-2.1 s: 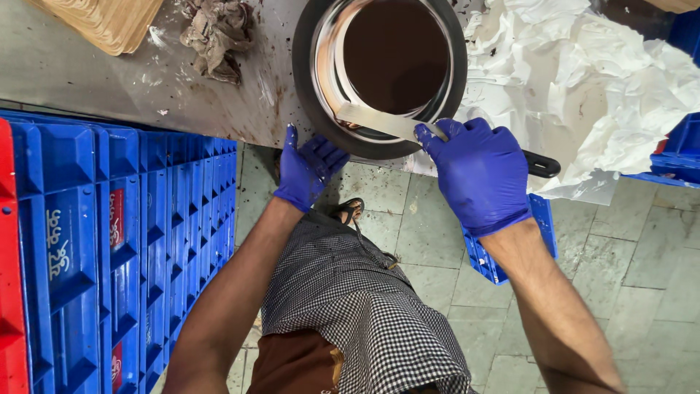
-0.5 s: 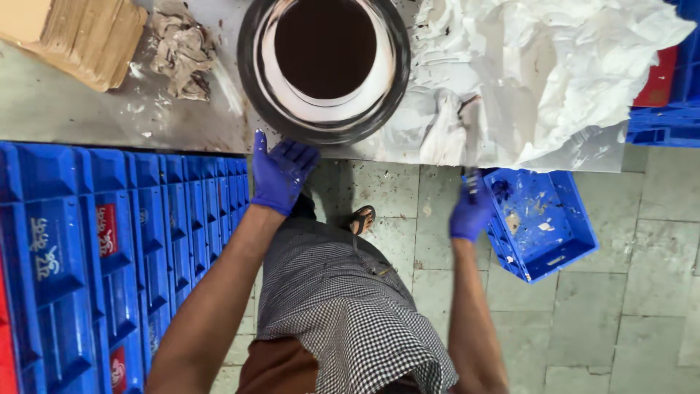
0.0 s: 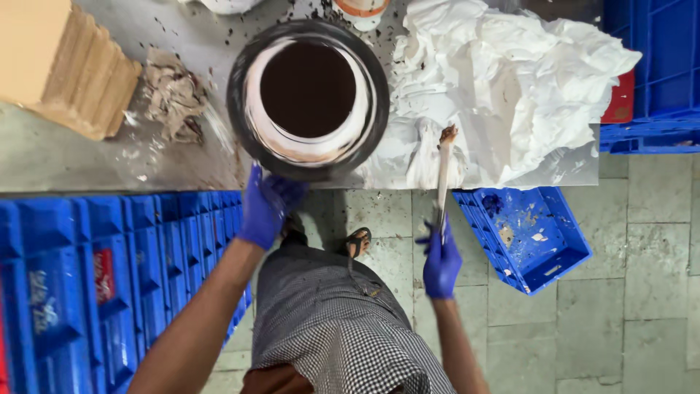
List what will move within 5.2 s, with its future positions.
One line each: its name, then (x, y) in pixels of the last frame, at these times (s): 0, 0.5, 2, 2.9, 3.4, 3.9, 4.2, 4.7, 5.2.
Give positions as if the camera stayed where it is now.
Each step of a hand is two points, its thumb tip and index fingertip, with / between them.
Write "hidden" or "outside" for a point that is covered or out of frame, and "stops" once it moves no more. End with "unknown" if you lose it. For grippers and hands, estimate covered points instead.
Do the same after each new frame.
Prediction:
long metal icing spatula with black handle: (442, 197) (385, 163) (390, 199) (367, 183) (407, 199) (459, 223) (439, 165) (356, 146) (299, 174)
white frosted cake with chocolate top: (307, 93) (318, 94) (322, 88) (322, 95) (317, 90) (315, 91) (315, 91) (315, 91) (243, 132)
red square cake board: hidden hidden hidden hidden hidden hidden (5, 49) (244, 187) (237, 177)
left hand: (256, 163)/(291, 164) (325, 204)/(328, 193) (352, 173)/(349, 165) (239, 150)/(259, 142) (282, 167)/(285, 162) unknown
right hand: (435, 234)/(441, 214) (387, 191)/(396, 161) (415, 232)/(412, 213) (392, 213)/(385, 193) (416, 217)/(409, 218) (456, 245)/(444, 246) (437, 201)/(439, 186) (363, 162)/(366, 141) (315, 194)/(314, 174)

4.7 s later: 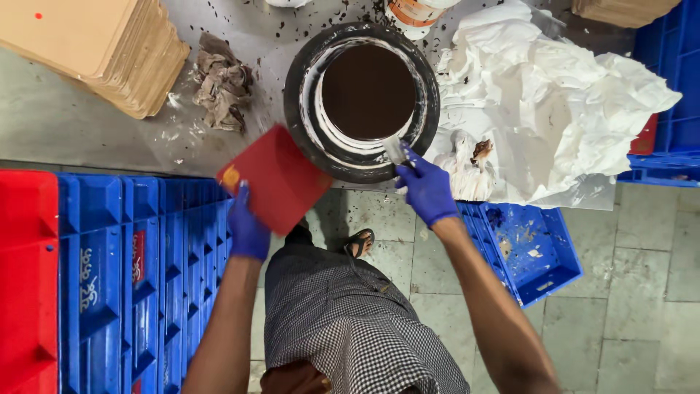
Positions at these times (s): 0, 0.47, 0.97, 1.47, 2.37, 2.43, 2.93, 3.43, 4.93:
long metal icing spatula with black handle: (395, 151) (340, 174) (305, 212) (483, 214) (329, 98) (330, 100) (352, 118) (437, 131) (423, 211)
white frosted cake with chocolate top: (367, 94) (296, 127) (235, 185) (235, 175) outside outside outside hidden hidden
red square cake board: (275, 180) (272, 170) (244, 185) (261, 174) outside outside outside hidden hidden
left hand: (244, 185)/(253, 174) (222, 164)/(260, 149) (176, 202)/(217, 170) (183, 198)/(216, 168) outside outside outside outside (319, 312)/(314, 275)
right hand: (401, 168)/(404, 147) (355, 195)/(354, 175) (322, 221)/(320, 222) (518, 238)/(503, 225) (354, 120)/(346, 133) (358, 124)/(350, 131) (383, 138)/(379, 139) (445, 158)/(442, 145) (421, 240)/(426, 223)

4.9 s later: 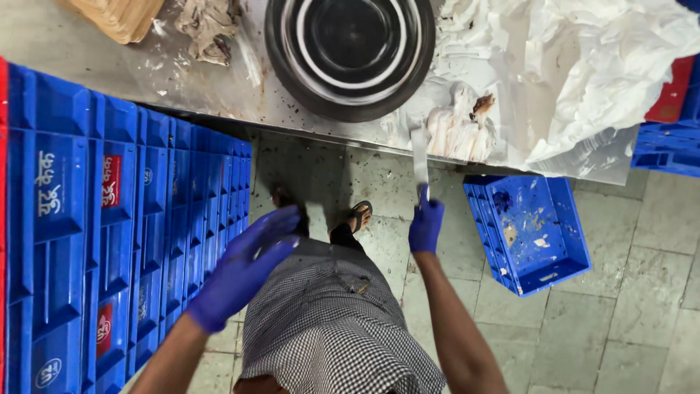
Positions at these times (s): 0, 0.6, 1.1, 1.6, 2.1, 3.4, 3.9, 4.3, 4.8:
long metal icing spatula with black handle: (421, 175) (95, 12) (186, 59) (396, 158) (422, 110) (451, 152) (416, 191) (477, 72) (470, 103)
round dark chocolate sponge layer: hidden outside outside hidden hidden (322, 32) (337, 33) (350, 34) (345, 34)
dollop of chocolate-streaked white cream: (462, 128) (462, 128) (462, 128) (462, 128) (462, 128) (462, 128) (412, 147) outside (347, 29)
left hand: (290, 246)/(291, 213) outside outside outside (103, 38)/(155, 17) (311, 2)/outside (323, 35)/(315, 6) (313, 20)/(295, 3) (320, 100)/(333, 75)
right hand: (417, 206)/(424, 188) (179, 120)/(145, 61) (221, 165)/(218, 146) (385, 186)/(376, 180) (426, 150)/(435, 129) (445, 187)/(447, 171) (414, 207)/(403, 215) (442, 129)/(440, 120) (478, 167)/(484, 138)

